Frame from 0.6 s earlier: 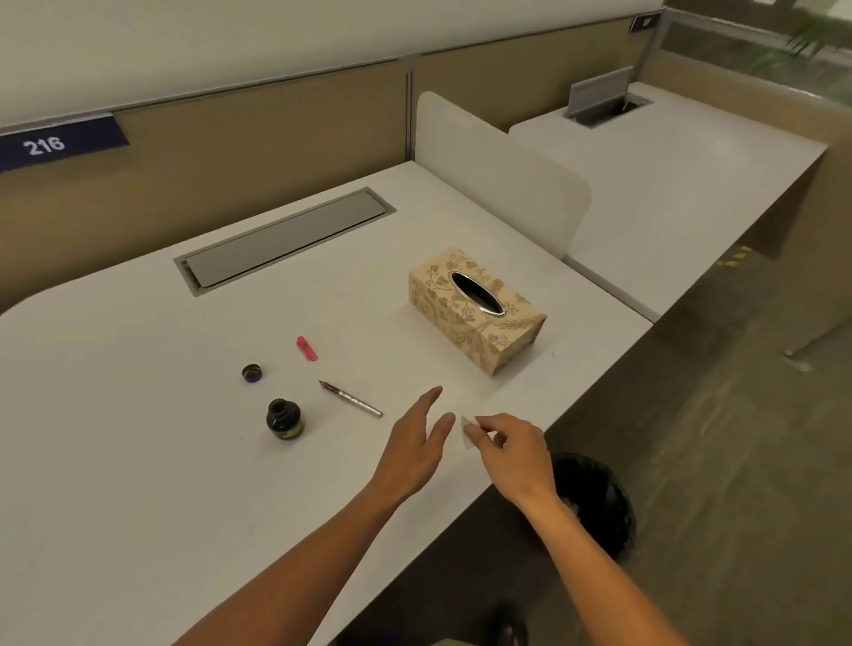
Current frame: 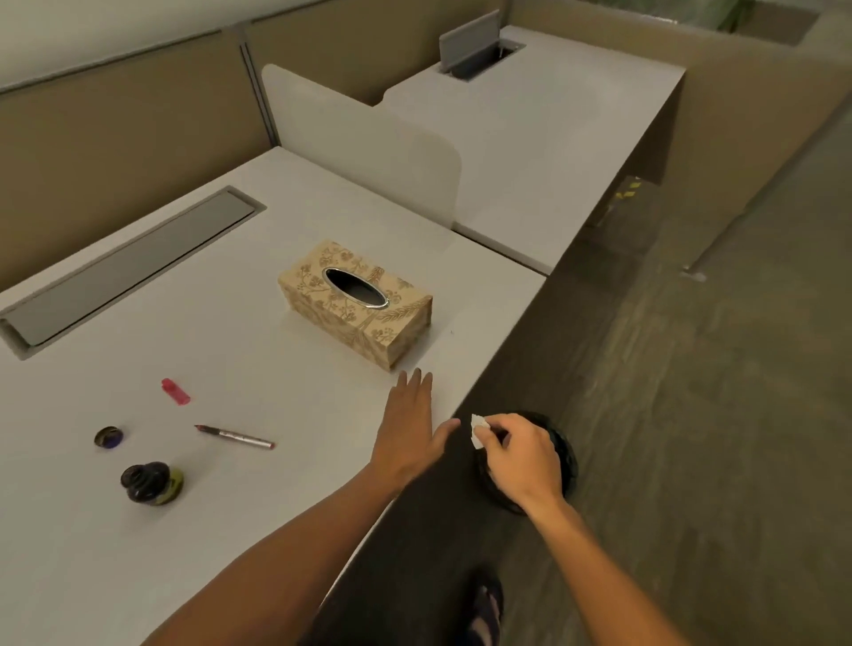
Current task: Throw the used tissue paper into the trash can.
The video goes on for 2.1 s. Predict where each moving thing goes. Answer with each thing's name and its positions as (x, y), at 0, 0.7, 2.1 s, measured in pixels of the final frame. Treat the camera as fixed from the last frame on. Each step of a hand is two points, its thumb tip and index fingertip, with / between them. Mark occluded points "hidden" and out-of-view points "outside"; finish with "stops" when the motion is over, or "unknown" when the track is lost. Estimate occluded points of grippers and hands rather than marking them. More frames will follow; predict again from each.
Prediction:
small white tissue: (478, 429) (527, 437) (541, 429)
left hand: (460, 412)/(429, 368) (502, 400)/(477, 345) (485, 396)/(475, 350)
right hand: (482, 422)/(482, 422) (529, 433)/(529, 430) (541, 429)/(543, 425)

